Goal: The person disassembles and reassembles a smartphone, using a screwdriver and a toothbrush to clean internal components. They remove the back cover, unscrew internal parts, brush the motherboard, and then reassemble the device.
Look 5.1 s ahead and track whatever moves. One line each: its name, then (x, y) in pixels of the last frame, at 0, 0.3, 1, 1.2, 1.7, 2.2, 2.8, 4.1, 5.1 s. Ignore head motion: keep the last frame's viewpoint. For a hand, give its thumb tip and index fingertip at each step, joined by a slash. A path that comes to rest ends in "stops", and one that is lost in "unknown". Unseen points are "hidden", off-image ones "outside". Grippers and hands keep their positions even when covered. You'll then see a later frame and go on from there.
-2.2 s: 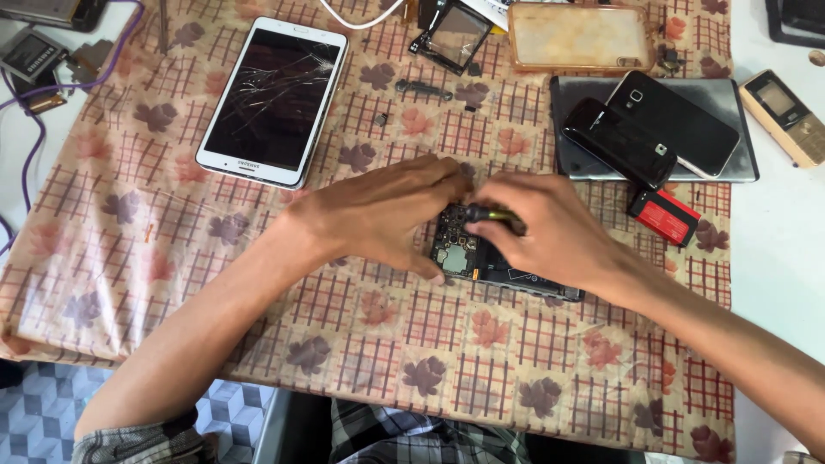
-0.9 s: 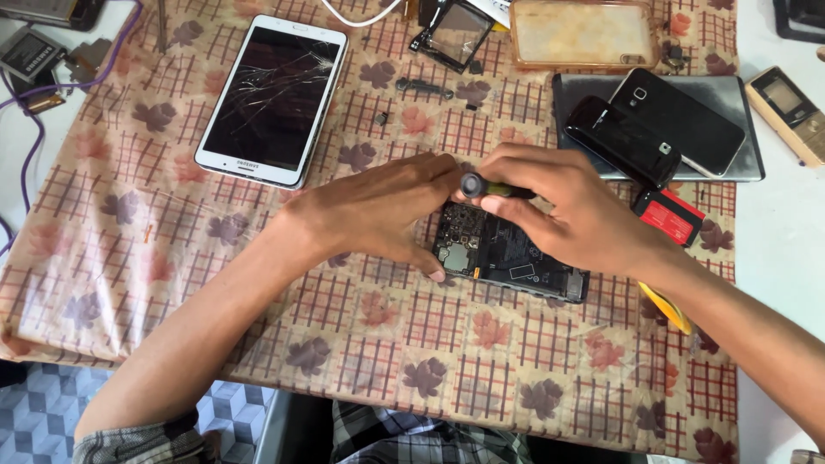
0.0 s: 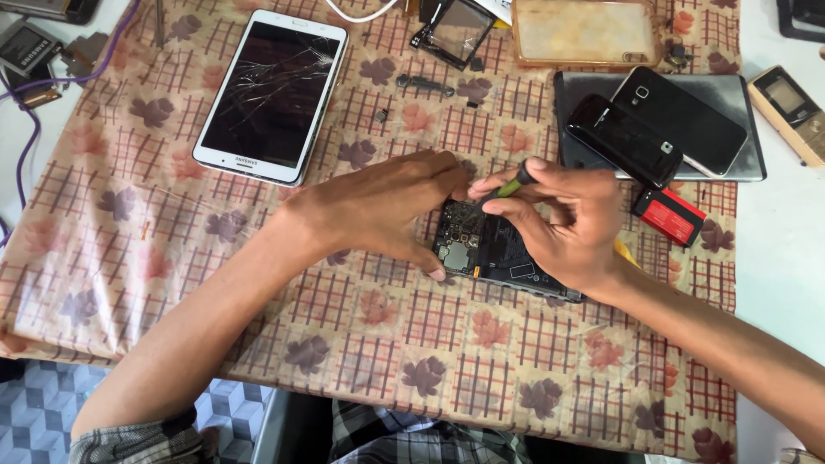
green and black screwdriver: (508, 189) (509, 192) (503, 196) (487, 198) (494, 198) (494, 198) (503, 191) (494, 202) (489, 201)
left hand: (429, 282)/(461, 183) (429, 283)/(459, 184) (430, 283)/(461, 181) (429, 283)/(463, 185) (430, 285)/(456, 189) (429, 285)/(459, 191) (431, 287)/(461, 192) (431, 287)/(457, 196) (428, 288)/(444, 209)
right hand: (500, 198)/(538, 155) (501, 203)/(524, 152) (492, 211)/(512, 159) (477, 227)/(494, 171) (472, 241)/(503, 176) (467, 230)/(507, 172) (481, 230)/(535, 173) (465, 236)/(510, 178) (482, 238)/(511, 181)

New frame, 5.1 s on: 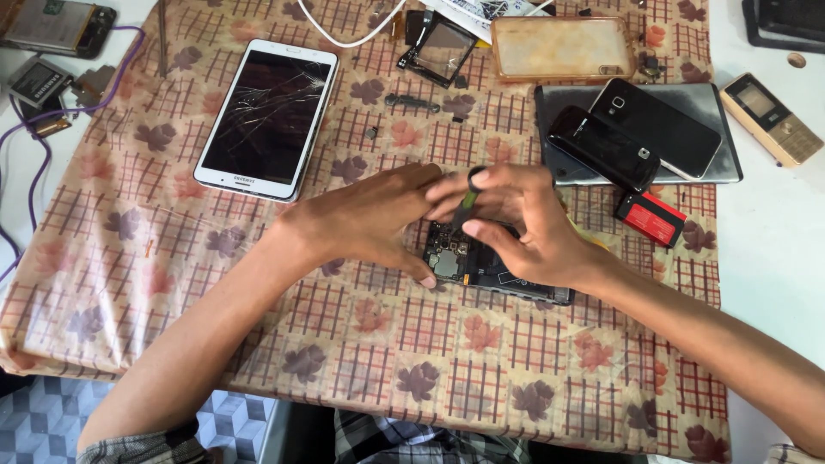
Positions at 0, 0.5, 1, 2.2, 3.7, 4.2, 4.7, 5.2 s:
green and black screwdriver: (468, 201) (475, 199) (474, 204) (481, 187) (442, 232) (457, 231) (484, 181) (484, 189)
opened smartphone with exposed motherboard: (498, 262) (499, 260) (501, 260) (504, 261) (477, 264) (503, 264) (503, 254) (504, 255)
left hand: (418, 289)/(431, 213) (420, 292)/(446, 201) (422, 292)/(442, 207) (431, 290)/(456, 198) (428, 288)/(448, 181) (429, 288)/(453, 183) (429, 287)/(452, 198) (428, 288)/(452, 195)
right hand: (465, 237)/(486, 181) (456, 238)/(487, 175) (465, 234)/(495, 185) (466, 227)/(503, 165) (496, 232)/(471, 215) (466, 225)/(453, 214) (473, 198)/(471, 151) (480, 203)/(502, 160)

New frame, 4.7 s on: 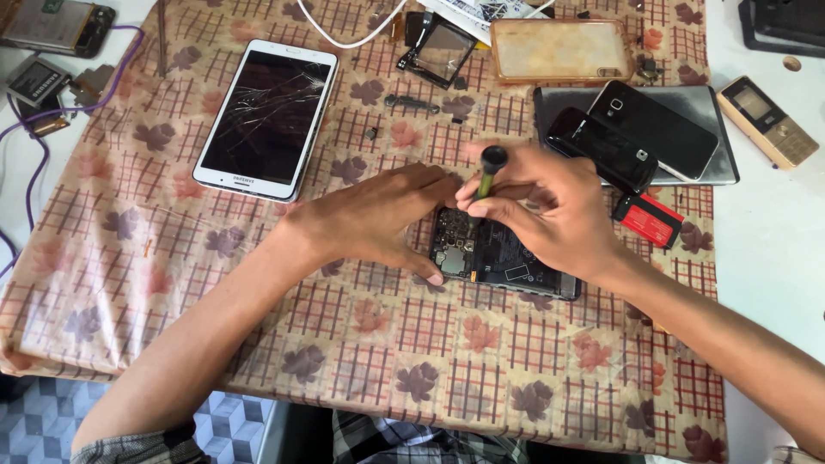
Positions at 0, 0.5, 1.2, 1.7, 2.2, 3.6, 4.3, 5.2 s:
green and black screwdriver: (486, 182) (486, 190) (478, 205) (490, 190) (492, 188) (535, 206) (532, 214) (522, 252)
right hand: (474, 199)/(473, 152) (482, 204)/(504, 161) (464, 237)/(487, 183) (475, 219)/(511, 165) (479, 222)/(517, 163) (490, 225)/(501, 219) (485, 234)/(492, 224) (484, 282)/(488, 272)

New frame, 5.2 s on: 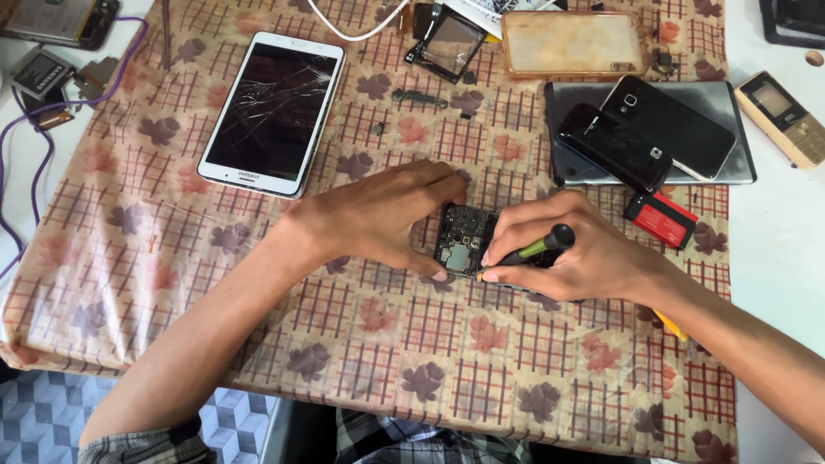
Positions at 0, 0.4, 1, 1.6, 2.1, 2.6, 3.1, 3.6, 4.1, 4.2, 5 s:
green and black screwdriver: (528, 251) (532, 309) (516, 332) (542, 331) (567, 190) (560, 180) (557, 177) (560, 155) (555, 171) (557, 174) (524, 201)
opened smartphone with exposed motherboard: (503, 250) (504, 247) (514, 249) (514, 249) (515, 260) (516, 260) (516, 264) stops
left hand: (434, 282)/(454, 204) (429, 279)/(452, 205) (434, 278)/(461, 192) (429, 276)/(452, 204) (434, 274)/(459, 207) (432, 274)/(461, 202) (433, 272)/(465, 200) (432, 281)/(462, 211) (444, 283)/(480, 216) (444, 279)/(476, 218) (441, 285)/(471, 219)
right hand: (489, 282)/(493, 271) (493, 301)/(490, 297) (500, 327)/(497, 317) (509, 310)/(503, 299) (514, 202)/(515, 188) (521, 196)/(522, 189) (521, 194)/(522, 187) (545, 155)/(541, 148) (541, 178)/(581, 115) (540, 179)/(580, 127) (519, 208)/(565, 162)

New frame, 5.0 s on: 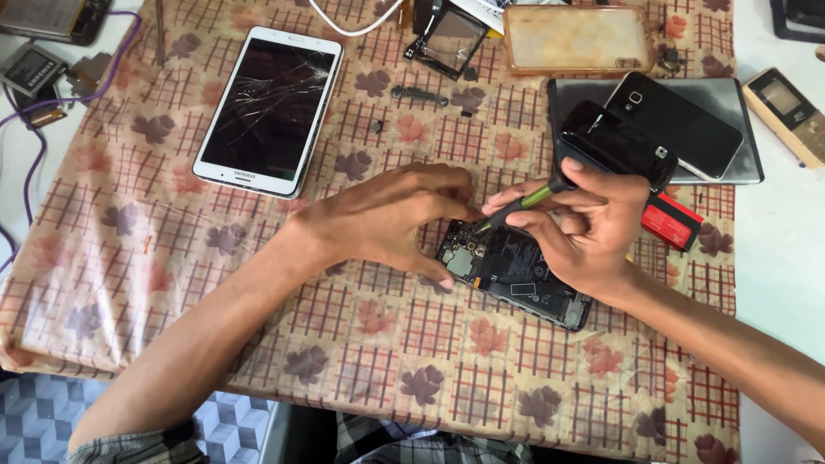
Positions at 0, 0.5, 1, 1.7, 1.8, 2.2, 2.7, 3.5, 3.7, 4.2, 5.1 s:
green and black screwdriver: (526, 201) (531, 195) (518, 203) (505, 214) (505, 209) (509, 203) (504, 210) stops
opened smartphone with exposed motherboard: (517, 271) (520, 253) (519, 255) (518, 258) stops
left hand: (442, 286)/(472, 219) (459, 289)/(461, 209) (447, 295)/(470, 213) (447, 296)/(464, 218) (447, 295)/(467, 218) (448, 297)/(468, 216) (452, 303)/(477, 220) (450, 303)/(472, 216) (446, 301)/(467, 223) stops
right hand: (521, 208)/(568, 162) (528, 204)/(578, 156) (510, 213)/(552, 162) (485, 250)/(520, 186) (486, 235)/(522, 179) (487, 231)/(531, 178) (487, 247)/(524, 187) (481, 253)/(533, 190) (491, 241)/(532, 187) (486, 243)/(537, 182) (487, 248)/(537, 187)

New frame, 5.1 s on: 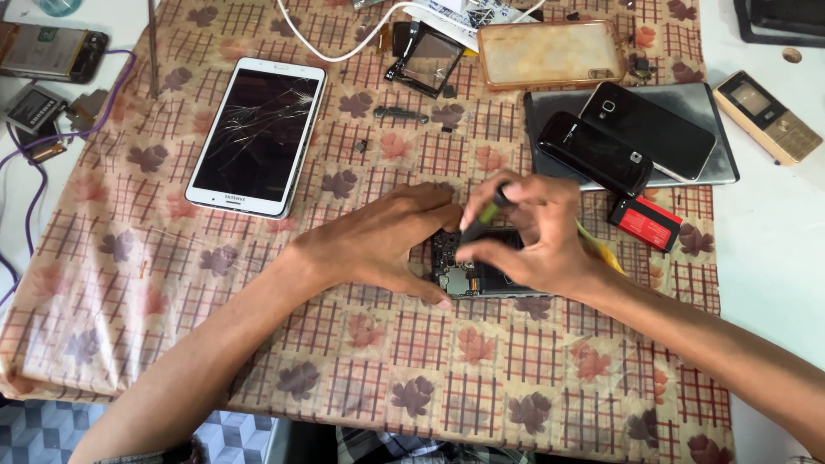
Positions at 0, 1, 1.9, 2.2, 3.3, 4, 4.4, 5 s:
green and black screwdriver: (487, 215) (493, 214) (502, 237) (524, 242) (532, 234) (503, 210) stops
right hand: (470, 254)/(510, 192) (475, 240)/(519, 190) (487, 248)/(508, 205) (511, 253)/(539, 239) (526, 238)/(560, 210) (508, 214)/(543, 181) (499, 221)/(514, 172) (502, 221)/(519, 177)

